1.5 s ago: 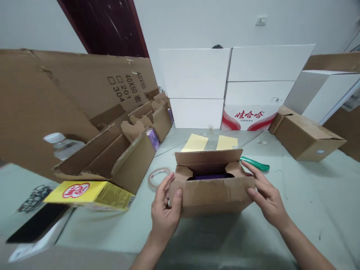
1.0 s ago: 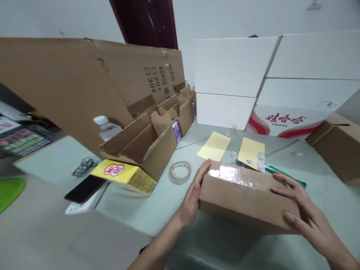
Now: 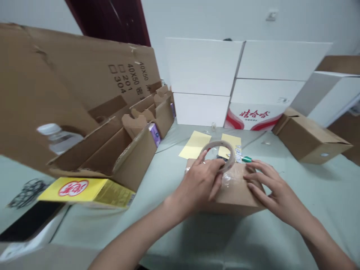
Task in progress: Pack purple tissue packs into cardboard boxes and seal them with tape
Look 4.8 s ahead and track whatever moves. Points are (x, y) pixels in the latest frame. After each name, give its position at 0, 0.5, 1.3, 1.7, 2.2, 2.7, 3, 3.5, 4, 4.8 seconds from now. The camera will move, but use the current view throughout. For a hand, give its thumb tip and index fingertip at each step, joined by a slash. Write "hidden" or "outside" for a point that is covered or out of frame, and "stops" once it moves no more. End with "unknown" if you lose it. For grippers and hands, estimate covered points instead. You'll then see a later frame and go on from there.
brown cardboard box: (231, 189) (233, 194) (221, 195) (221, 189) (217, 187) (220, 185) (217, 186) (224, 182) stops
clear tape roll: (218, 157) (221, 161) (221, 153) (216, 159) (217, 160) (212, 158) (211, 159) (211, 160) (209, 160) (176, 148)
green utility knife: (246, 159) (246, 159) (246, 159) (246, 159) (246, 159) (246, 159) (246, 159) (254, 163) (275, 160) (256, 152)
yellow sticker sheet with labels: (231, 144) (231, 144) (231, 144) (231, 144) (231, 144) (231, 144) (231, 144) (231, 144) (236, 149) (230, 155)
left hand: (219, 175)/(228, 172) (223, 176)/(230, 175) (209, 146)/(212, 154) (206, 151)/(207, 157) (206, 154)/(208, 155) (202, 149)/(205, 148) (208, 155)/(206, 150) (206, 155)/(205, 152) (200, 154)/(202, 152) (168, 144)/(170, 141)
right hand: (250, 184)/(245, 182) (239, 166)/(239, 169) (241, 174)/(237, 179) (244, 182)/(237, 186) (233, 198)/(225, 186) (229, 213)/(220, 179) (229, 220)/(221, 179) (255, 164)/(256, 161) (281, 166)/(271, 157) (258, 156)/(251, 148)

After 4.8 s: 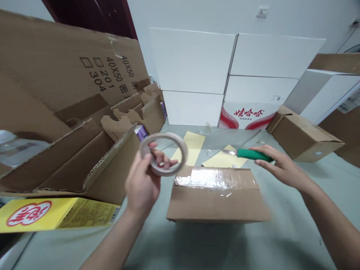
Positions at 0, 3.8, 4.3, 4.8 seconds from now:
brown cardboard box: (217, 197) (211, 203) (217, 197) (223, 201)
clear tape roll: (163, 154) (156, 184) (156, 184) hidden
green utility knife: (252, 154) (272, 169) stops
small blue and white label: hidden (229, 159) (241, 158) (252, 194)
left hand: (153, 152)/(156, 148) (174, 188)/(172, 178) (236, 247)/(232, 172) (189, 202)/(210, 155)
right hand: (254, 159)/(247, 150) (228, 156)/(230, 159) (242, 156)/(243, 159) (257, 185)/(257, 192)

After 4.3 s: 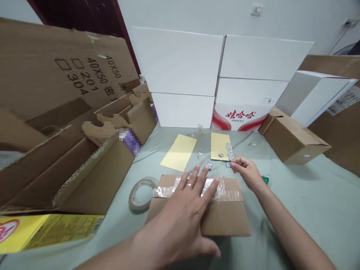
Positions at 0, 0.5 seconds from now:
brown cardboard box: (202, 206) (202, 216)
small blue and white label: (228, 164) (229, 211)
left hand: (215, 262)/(217, 182) (165, 219)/(193, 165)
right hand: (229, 162)/(231, 165) (234, 201)/(234, 208)

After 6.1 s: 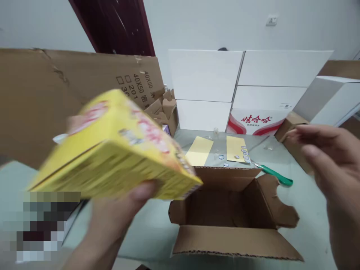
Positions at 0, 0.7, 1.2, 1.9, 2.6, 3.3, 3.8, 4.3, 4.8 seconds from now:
clear tape roll: (169, 184) (169, 184) (169, 184) (169, 184) (179, 172) (219, 173) (222, 170) (211, 175) (221, 177)
yellow product carton: (115, 150) (226, 198) (224, 203) hidden hidden hidden hidden hidden hidden
brown cardboard box: (231, 214) (231, 214) (227, 214) (231, 207) (231, 202) (230, 206) (222, 203) (220, 203) (219, 206)
right hand: (291, 151)/(289, 130) (257, 206)/(237, 180) (270, 201)/(262, 170) (258, 203)/(249, 194) (256, 199)/(247, 188) (241, 182)/(240, 188) (243, 184)/(242, 190) (244, 195)/(238, 202) (239, 199)/(235, 208)

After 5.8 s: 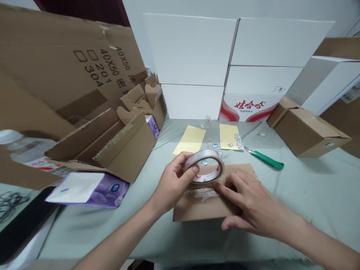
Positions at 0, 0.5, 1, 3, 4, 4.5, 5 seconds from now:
clear tape roll: (204, 167) (206, 165) (204, 164) (151, 183) stops
green utility knife: (266, 159) (259, 156) (282, 163) (269, 172) stops
brown cardboard box: (211, 198) (223, 195) (223, 195) (194, 188) (206, 195) (208, 200) (210, 205)
left hand: (203, 163)/(199, 163) (199, 164)/(197, 163) (196, 163)/(195, 165) (160, 211)/(162, 172) (173, 230)/(166, 186) unknown
right hand: (217, 227)/(213, 186) (259, 158)/(259, 152) (279, 168)/(271, 159) unknown

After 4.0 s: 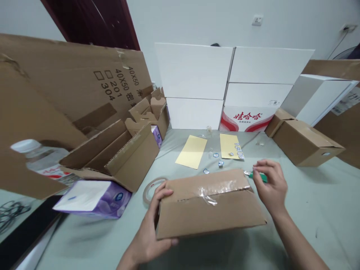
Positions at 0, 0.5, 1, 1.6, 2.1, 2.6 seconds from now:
brown cardboard box: (209, 204) (211, 209) (213, 215) (217, 199) (214, 189) (213, 184)
right hand: (252, 171)/(248, 172) (229, 167)/(231, 163) (233, 171)/(233, 165) (220, 186)/(210, 172) (226, 152)/(228, 148) (234, 143)/(236, 147)

